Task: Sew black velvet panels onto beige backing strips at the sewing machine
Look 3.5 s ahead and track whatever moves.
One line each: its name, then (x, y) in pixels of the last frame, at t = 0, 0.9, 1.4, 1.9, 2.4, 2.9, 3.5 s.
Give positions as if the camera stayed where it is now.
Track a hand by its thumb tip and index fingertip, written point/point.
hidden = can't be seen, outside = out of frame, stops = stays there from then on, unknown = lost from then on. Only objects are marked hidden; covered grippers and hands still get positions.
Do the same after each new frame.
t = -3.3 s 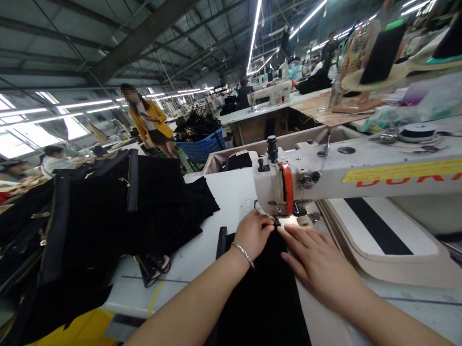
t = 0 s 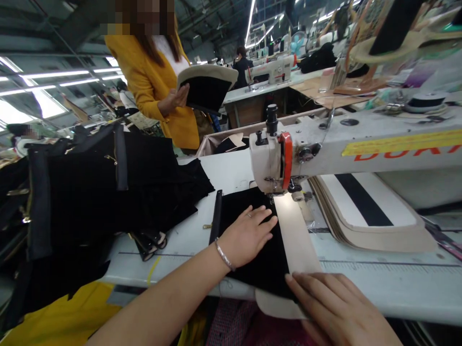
black velvet zipper panel: (251, 245) (249, 237) (244, 226) (245, 209) (241, 190) (240, 186) (241, 175)
beige backing panel: (296, 248) (298, 243) (293, 233) (289, 216) (285, 204) (284, 203) (282, 201)
left hand: (272, 239)/(281, 226) (280, 287)/(290, 275) (278, 254)/(285, 238) (273, 255)/(282, 251) (267, 230)/(276, 227) (265, 223)/(274, 220) (267, 208)/(271, 209)
right hand: (305, 311)/(288, 282) (307, 319)/(294, 297) (304, 291)/(291, 273) (294, 265)/(282, 246) (287, 241)/(276, 225) (287, 236)/(278, 223) (281, 225)/(275, 209)

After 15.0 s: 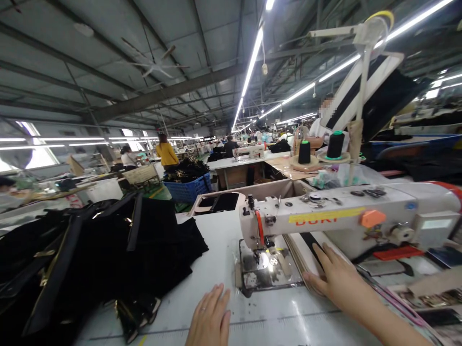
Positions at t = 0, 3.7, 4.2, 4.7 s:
black velvet zipper panel: (157, 234) (157, 236) (191, 245) (243, 325)
beige backing panel with striped face: (318, 255) hidden (270, 304) (289, 323)
left hand: (224, 313)/(229, 293) (140, 241)/(136, 232) (172, 256)/(156, 240) (235, 261)/(236, 256)

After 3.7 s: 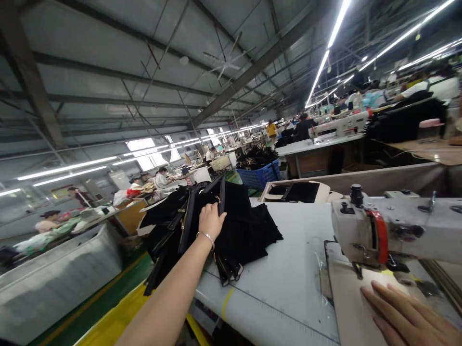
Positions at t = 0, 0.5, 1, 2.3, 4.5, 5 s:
black velvet zipper panel: (237, 213) (267, 229) (333, 340) outside (336, 327) (325, 297)
beige backing panel with striped face: hidden (383, 343) outside outside hidden hidden
left hand: (226, 214)/(223, 207) (251, 234)/(237, 217) (320, 262)/(321, 256) (352, 282)/(354, 281) (376, 342)/(388, 318) outside

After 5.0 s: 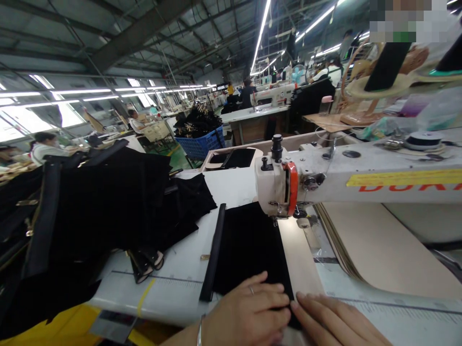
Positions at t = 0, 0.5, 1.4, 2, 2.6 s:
black velvet zipper panel: (247, 255) (246, 239) (243, 204) (244, 194) (243, 193)
left hand: (287, 335)/(292, 315) (280, 310)/(289, 303) (269, 248)/(280, 246) (268, 229)/(276, 228) (267, 226)/(275, 227)

